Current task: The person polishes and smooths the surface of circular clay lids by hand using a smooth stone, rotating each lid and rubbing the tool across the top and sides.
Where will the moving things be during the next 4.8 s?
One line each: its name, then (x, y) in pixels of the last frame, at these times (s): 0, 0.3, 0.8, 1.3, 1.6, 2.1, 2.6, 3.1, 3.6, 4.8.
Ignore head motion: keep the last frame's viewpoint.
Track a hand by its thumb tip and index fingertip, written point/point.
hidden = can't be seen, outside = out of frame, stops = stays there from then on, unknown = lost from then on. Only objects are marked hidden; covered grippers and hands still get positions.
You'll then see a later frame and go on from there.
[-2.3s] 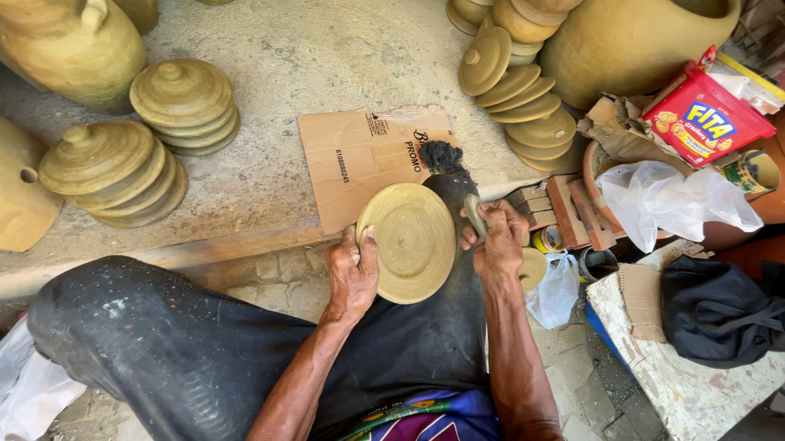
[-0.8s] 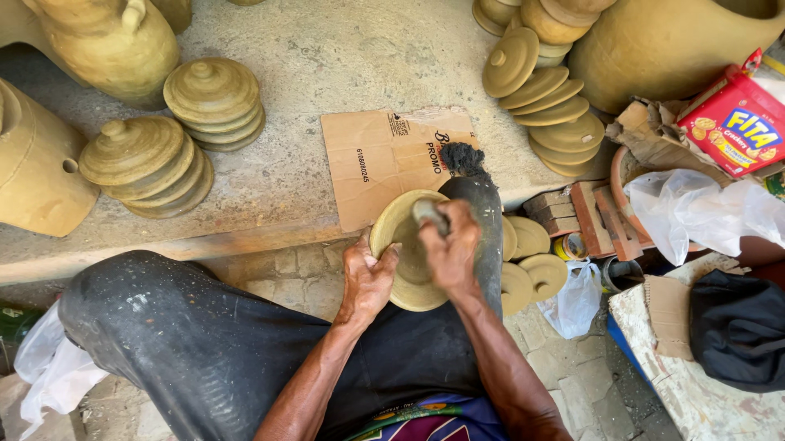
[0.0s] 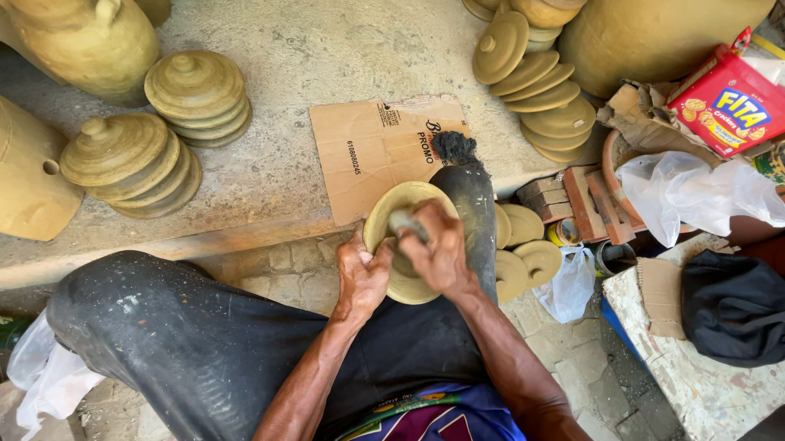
smooth gray stone: (407, 225) (406, 227) (411, 215) (417, 212) (410, 212) (390, 233) (427, 207) (399, 226) (399, 225) (409, 214)
right hand: (407, 227)/(411, 229) (402, 231)/(407, 229) (408, 219)/(410, 228) (418, 211)/(426, 222) (410, 223)/(411, 218) (391, 247)/(398, 239) (426, 207)/(432, 215) (399, 235)/(407, 236) (394, 233)/(405, 240) (401, 233)/(410, 235)

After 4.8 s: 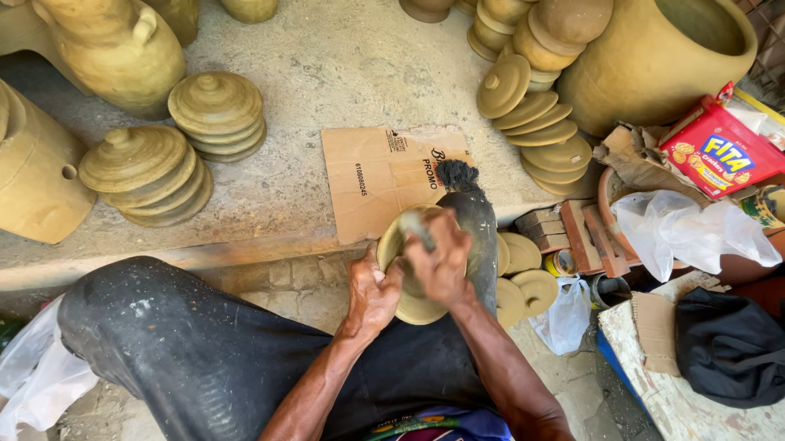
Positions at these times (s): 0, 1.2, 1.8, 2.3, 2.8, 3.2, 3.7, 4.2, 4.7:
round clay lid: (421, 265) (425, 274) (432, 273) (438, 277) (437, 276) (431, 274) (428, 273) (440, 275) (445, 273)
smooth gray stone: (416, 228) (438, 222) (397, 246) (407, 230) (415, 225) (445, 206) (443, 226) (464, 208) (406, 256)
left hand: (398, 261)/(394, 249) (408, 272)/(403, 260) (418, 278)/(406, 268) (421, 277)/(412, 256) (416, 276)/(412, 255) (412, 273)/(407, 260) (413, 272)/(407, 260) (421, 277)/(419, 257) (423, 282)/(425, 276)
right hand: (408, 246)/(417, 248) (436, 224)/(433, 216) (404, 262)/(418, 252) (416, 242)/(420, 228) (418, 233)/(428, 225) (445, 208)/(450, 204) (443, 237)/(456, 235) (461, 213)/(473, 209) (419, 279)/(427, 258)

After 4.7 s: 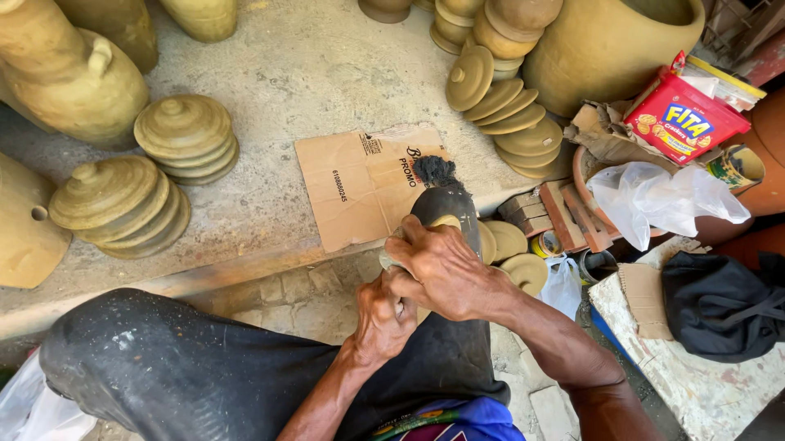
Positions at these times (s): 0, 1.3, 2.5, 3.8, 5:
round clay lid: (429, 272) (425, 269) (417, 276) (404, 264) (403, 262)
smooth gray stone: (390, 258) (452, 206) (417, 225) (391, 237) (389, 243)
left hand: (409, 282)/(411, 276) (410, 274)/(405, 243) (402, 280)/(398, 260) (382, 268)/(377, 268) (369, 248)/(375, 244)
right hand: (405, 279)/(410, 259) (455, 206)/(457, 211) (422, 239)/(436, 235) (390, 246)/(400, 241) (392, 254)/(400, 250)

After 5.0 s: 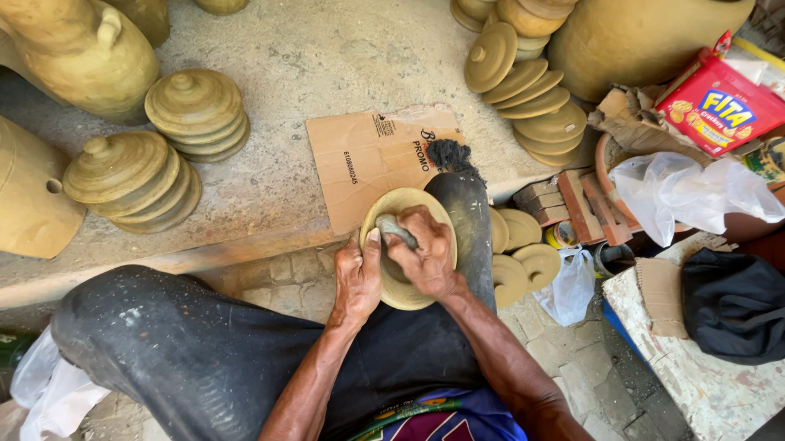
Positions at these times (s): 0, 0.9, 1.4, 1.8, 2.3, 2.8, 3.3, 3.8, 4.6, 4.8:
smooth gray stone: (395, 229) (390, 244) (410, 214) (418, 210) (408, 227) (393, 252) (409, 234) (405, 246) (451, 228) (462, 244)
left hand: (374, 234)/(380, 230) (364, 226)/(378, 234) (365, 229)/(376, 237) (363, 229)/(375, 234) (365, 230)/(375, 241) (363, 229)/(371, 236) (369, 230)/(375, 244) (367, 233)/(374, 245) (374, 236)/(379, 237) (381, 235)/(382, 233)
right hand: (397, 241)/(406, 237) (391, 254)/(390, 242) (411, 220)/(416, 217) (415, 208)/(423, 219) (412, 230)/(416, 238) (395, 265)/(406, 258) (405, 234)/(405, 236) (407, 242)/(401, 246) (442, 228)/(451, 233) (468, 237)/(468, 247)

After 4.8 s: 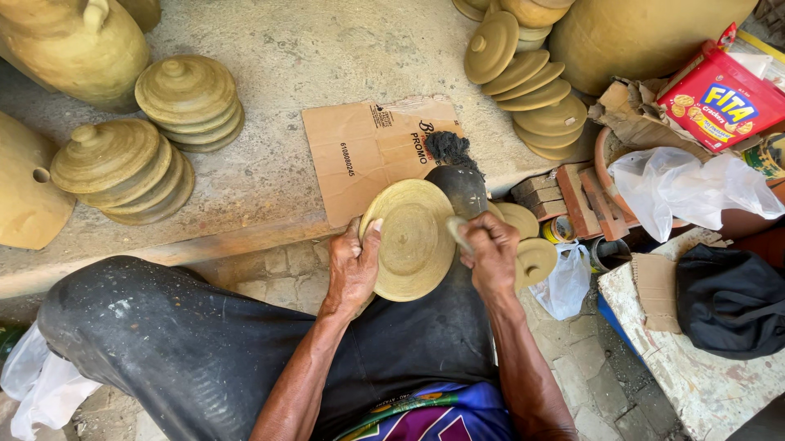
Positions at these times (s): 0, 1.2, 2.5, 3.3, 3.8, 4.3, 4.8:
round clay lid: (408, 240) (409, 237) (392, 252) (377, 225) (377, 218) (384, 220) (386, 230)
smooth gray stone: (460, 233) hidden (532, 182) (421, 155) stops
dark crumpled cloth: (446, 147) (446, 147) (446, 147) (446, 147) (455, 122) (452, 173) (370, 248)
left hand: (378, 222)/(379, 221) (388, 229)/(382, 220) (350, 241)/(358, 247) (334, 218)/(339, 218) (337, 212)/(343, 223) (347, 216)/(350, 224) (353, 224)/(354, 217)
right hand: (466, 225)/(466, 236) (426, 261)/(411, 232) (548, 168)/(542, 177) (423, 157)/(424, 149) (459, 134)/(461, 121) (457, 166)/(467, 146) (376, 265)/(377, 245)

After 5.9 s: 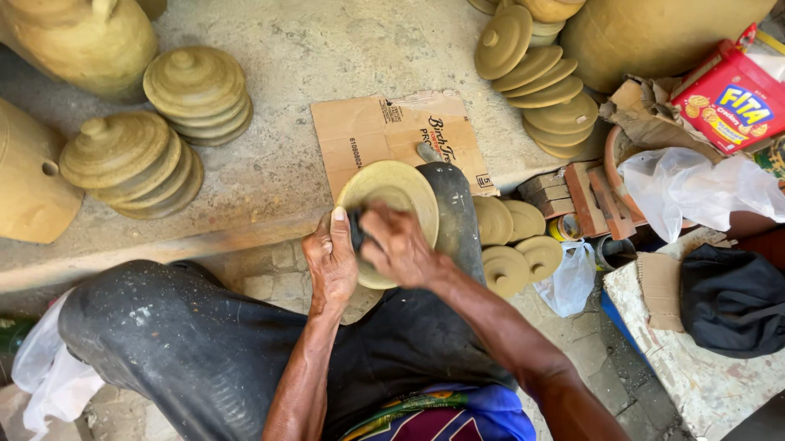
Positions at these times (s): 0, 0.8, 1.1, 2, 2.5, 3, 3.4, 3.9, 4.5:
dark crumpled cloth: (359, 228) (387, 217) (383, 169) (367, 214) (402, 199) (408, 209) (402, 172) (353, 185) (413, 177)
left hand: (339, 212)/(350, 229) (331, 208)/(352, 207) (332, 208)/(339, 240) (337, 206)/(356, 205) (333, 207)/(353, 213) (355, 214)/(354, 196) (358, 224)/(354, 198) (372, 236)/(362, 211) (374, 233)/(366, 203)
right hand: (366, 237)/(372, 225) (394, 241)/(394, 205) (373, 201)/(377, 178) (372, 237)/(377, 221) (402, 216)/(409, 206) (399, 216)/(406, 198) (394, 171)/(406, 163) (345, 212)/(357, 183) (396, 161)/(394, 147)

